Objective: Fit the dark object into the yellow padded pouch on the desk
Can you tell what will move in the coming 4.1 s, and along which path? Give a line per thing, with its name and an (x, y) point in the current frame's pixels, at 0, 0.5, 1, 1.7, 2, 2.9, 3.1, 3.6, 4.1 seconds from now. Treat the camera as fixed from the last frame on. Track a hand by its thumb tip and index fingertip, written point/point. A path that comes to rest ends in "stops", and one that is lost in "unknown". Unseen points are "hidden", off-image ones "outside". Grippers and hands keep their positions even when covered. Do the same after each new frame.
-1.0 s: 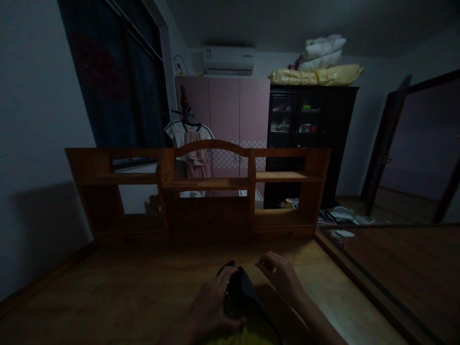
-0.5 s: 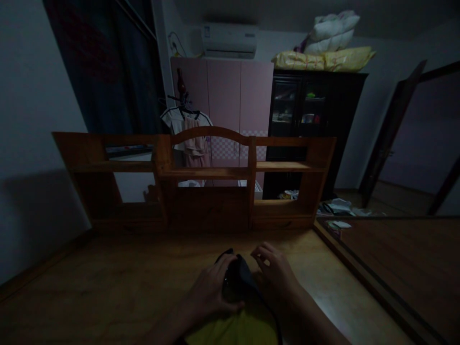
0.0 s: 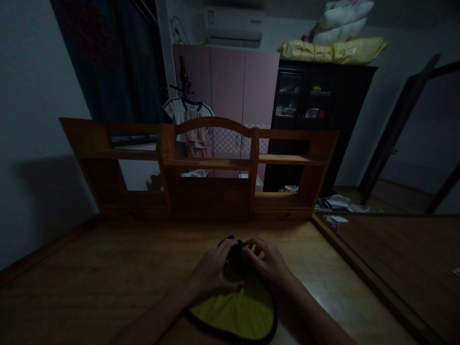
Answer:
dark round glassy object: (234, 265) (234, 264) (234, 264) (233, 266) (234, 266) (238, 268) (239, 270) (241, 269) (233, 254)
left hand: (241, 285)/(240, 245) (240, 287)/(241, 245) (241, 286)/(241, 246) (241, 286)/(241, 245) (242, 287)/(242, 245) (242, 285)/(245, 248) (242, 284)/(247, 250) (243, 284)/(247, 250) (241, 266)/(231, 233)
right hand: (248, 250)/(246, 249) (245, 257)/(245, 251) (248, 252)/(247, 251) (248, 255)/(246, 253) (249, 249)/(249, 248) (243, 259)/(240, 256) (243, 262)/(236, 254) (247, 258)/(247, 254) (247, 242)/(240, 245)

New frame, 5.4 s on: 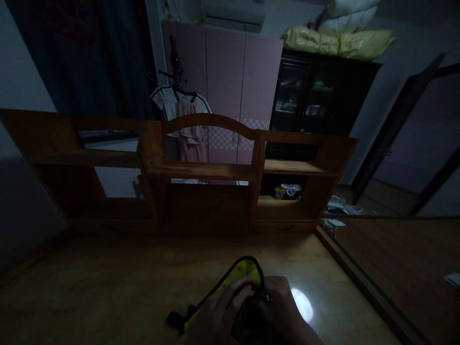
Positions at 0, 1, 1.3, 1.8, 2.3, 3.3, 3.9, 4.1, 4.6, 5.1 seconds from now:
yellow cloth pouch with black trim: (234, 283) outside outside outside outside outside outside outside stops
dark round glassy object: (250, 319) (239, 300) (243, 304) (239, 302) (245, 310) (241, 297) (244, 301) (245, 303) (243, 300) (243, 299)
left hand: (246, 323)/(249, 289) (246, 317)/(243, 275) (248, 329)/(248, 280) (248, 324)/(245, 274) (249, 334)/(254, 284) (247, 322)/(244, 273) (246, 323)/(250, 278) (248, 324)/(252, 280) (249, 332)/(249, 277) (248, 326)/(251, 279)
right hand: (256, 296)/(253, 302) (256, 298)/(256, 302) (254, 298)/(253, 299) (256, 281)/(253, 264) (253, 298)/(244, 285) (260, 287)/(253, 286) (251, 296)/(246, 281) (251, 294)/(244, 280) (253, 289)/(246, 277) (252, 297)/(245, 280)

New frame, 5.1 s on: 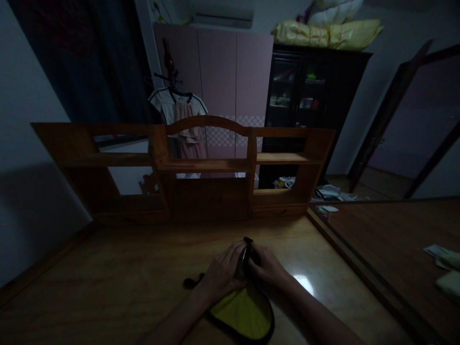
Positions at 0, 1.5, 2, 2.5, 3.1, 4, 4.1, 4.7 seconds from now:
yellow cloth pouch with black trim: (241, 301) (241, 299) (242, 299) (242, 303) (242, 302) (246, 291) stops
left hand: (247, 279)/(248, 246) (248, 285)/(243, 241) (249, 281)/(246, 245) (249, 283)/(244, 249) (245, 282)/(248, 250) (240, 269)/(244, 251) (238, 269)/(245, 255) (240, 270)/(245, 249)

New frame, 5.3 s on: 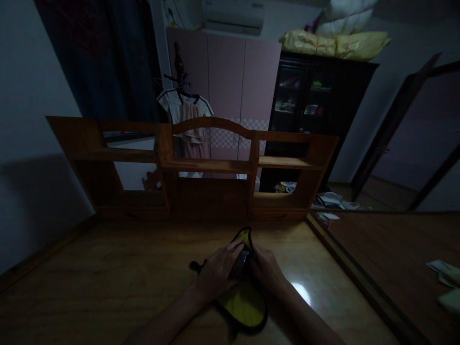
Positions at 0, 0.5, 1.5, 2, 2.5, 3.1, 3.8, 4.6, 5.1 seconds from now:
left hand: (241, 273)/(244, 246) (236, 270)/(245, 247) (239, 279)/(244, 250) (244, 285)/(245, 250) (242, 287)/(245, 251) (245, 292)/(243, 250) (243, 287)/(240, 250) (240, 283)/(237, 247) (239, 285)/(238, 249)
right hand: (251, 258)/(244, 245) (252, 258)/(243, 245) (252, 257)/(244, 245) (252, 258)/(245, 248) (252, 258)/(245, 247) (252, 262)/(244, 249) (248, 267)/(241, 246) (250, 262)/(244, 251) (250, 260)/(244, 250)

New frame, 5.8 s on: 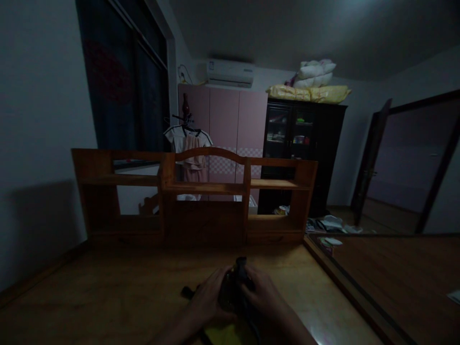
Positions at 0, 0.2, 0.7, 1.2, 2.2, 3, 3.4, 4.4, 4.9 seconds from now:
left hand: (233, 320)/(235, 269) (235, 314)/(235, 272) (237, 313)/(234, 273) (232, 317)/(233, 273) (236, 318)/(239, 272) (235, 311)/(243, 277) (235, 314)/(243, 274) (234, 313)/(242, 272) (233, 313)/(241, 271)
right hand: (243, 284)/(238, 275) (242, 284)/(240, 275) (244, 286)/(234, 266) (241, 281)/(237, 274) (243, 282)/(236, 268) stops

